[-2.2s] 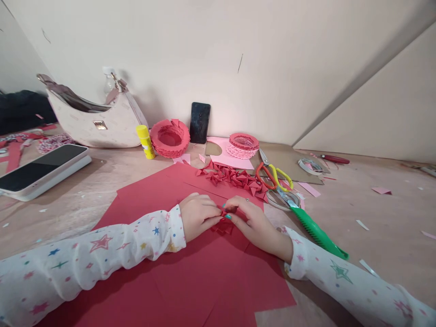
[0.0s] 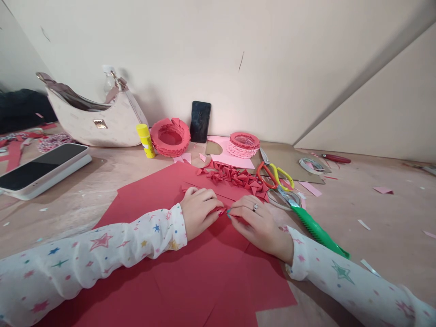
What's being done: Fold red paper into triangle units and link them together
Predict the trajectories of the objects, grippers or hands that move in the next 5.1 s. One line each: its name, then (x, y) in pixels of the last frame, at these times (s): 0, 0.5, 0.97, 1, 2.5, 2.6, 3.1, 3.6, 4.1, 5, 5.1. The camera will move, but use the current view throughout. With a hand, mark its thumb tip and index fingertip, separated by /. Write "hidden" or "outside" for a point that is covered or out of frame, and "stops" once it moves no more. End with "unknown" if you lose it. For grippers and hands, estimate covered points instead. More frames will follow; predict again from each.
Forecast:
right hand: (234, 217)/(230, 217) (234, 218)/(227, 217) (237, 214)/(231, 213) (236, 214)/(230, 213) (238, 219)/(230, 218) (238, 220)/(230, 219) (238, 221)/(230, 220) (238, 223)/(230, 222) (236, 214)/(231, 206) (241, 213)/(231, 216) (240, 212)/(229, 217)

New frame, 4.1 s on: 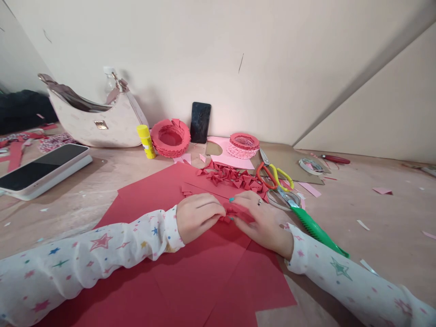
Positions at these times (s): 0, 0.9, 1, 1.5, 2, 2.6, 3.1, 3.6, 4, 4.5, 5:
left hand: (218, 213)/(224, 217) (219, 212)/(225, 214) (219, 212)/(226, 217) (220, 216)/(223, 217) (220, 216)/(220, 222) (218, 228)/(227, 218) (219, 220)/(222, 214) (217, 212)/(222, 209) stops
right hand: (236, 215)/(231, 206) (241, 213)/(231, 216) (239, 213)/(229, 217) (236, 218)/(228, 219) (234, 222)/(224, 218) (235, 211)/(229, 211) (236, 212)/(230, 211) (236, 214)/(230, 213) (236, 217)/(227, 213) (236, 218)/(226, 214) (233, 222)/(224, 218)

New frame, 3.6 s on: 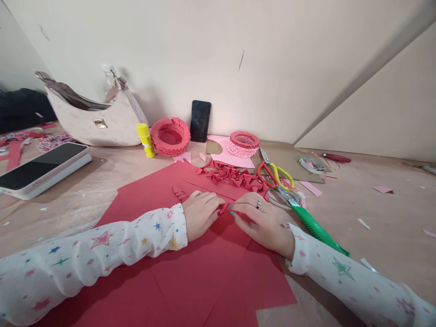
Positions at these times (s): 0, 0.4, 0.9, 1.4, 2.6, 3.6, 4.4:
right hand: (237, 212)/(231, 211) (237, 215)/(227, 211) (236, 216)/(227, 213) (234, 220)/(225, 216) (237, 214)/(230, 213) (237, 201)/(232, 189) (231, 218)/(226, 215)

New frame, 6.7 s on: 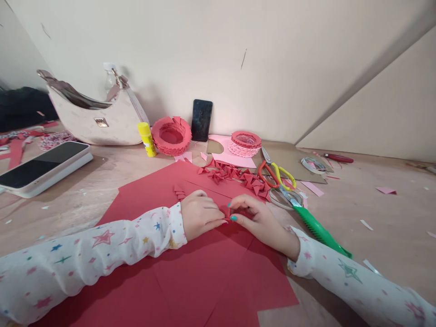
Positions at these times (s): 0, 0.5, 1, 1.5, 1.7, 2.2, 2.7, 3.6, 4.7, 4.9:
left hand: (226, 221)/(221, 219) (227, 223)/(222, 220) (220, 217)/(223, 218) (224, 229)/(224, 215) (223, 227)/(223, 217) (222, 222)/(223, 215) (220, 216)/(222, 210) (220, 213)/(224, 210) (223, 218)/(225, 213) (223, 219)/(225, 215)
right hand: (233, 214)/(229, 209) (232, 219)/(222, 210) (232, 219)/(227, 219) (235, 208)/(233, 207) (234, 210)/(229, 202) (233, 215)/(225, 212) (236, 212)/(226, 210) (236, 215)/(229, 211) stops

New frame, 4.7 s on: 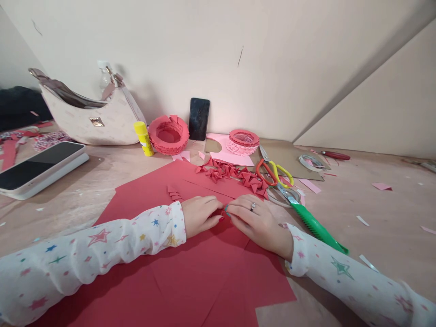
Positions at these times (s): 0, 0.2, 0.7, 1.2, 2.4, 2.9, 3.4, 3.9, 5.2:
right hand: (233, 216)/(225, 212) (233, 217)/(226, 213) (236, 217)/(226, 216) (237, 218)/(225, 214) (236, 215)/(227, 212) (235, 215)/(228, 211) (236, 215)/(227, 216) (235, 219)/(226, 214) (238, 207)/(228, 206)

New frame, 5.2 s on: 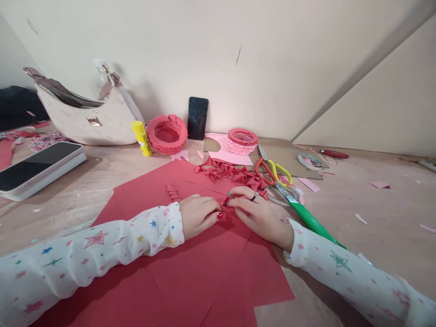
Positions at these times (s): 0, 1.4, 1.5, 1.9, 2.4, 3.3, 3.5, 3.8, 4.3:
chain of linked red paper triangles: (222, 214) (219, 222) (219, 222) (219, 224) (217, 229) (214, 234) stops
left hand: (219, 214)/(220, 213) (218, 213)/(225, 215) (218, 213)/(225, 214) (219, 217)/(225, 218) (220, 220)/(225, 221) (208, 215)/(220, 221) (210, 215)/(220, 221) (209, 213)/(220, 219) (212, 216)/(222, 209)
right hand: (236, 206)/(227, 206) (232, 209)/(225, 211) (232, 209)/(226, 211) (232, 208)/(227, 212) (233, 216)/(229, 215) (236, 219)/(228, 217) (232, 220)/(224, 217) (228, 220)/(221, 216) (226, 221)/(217, 224)

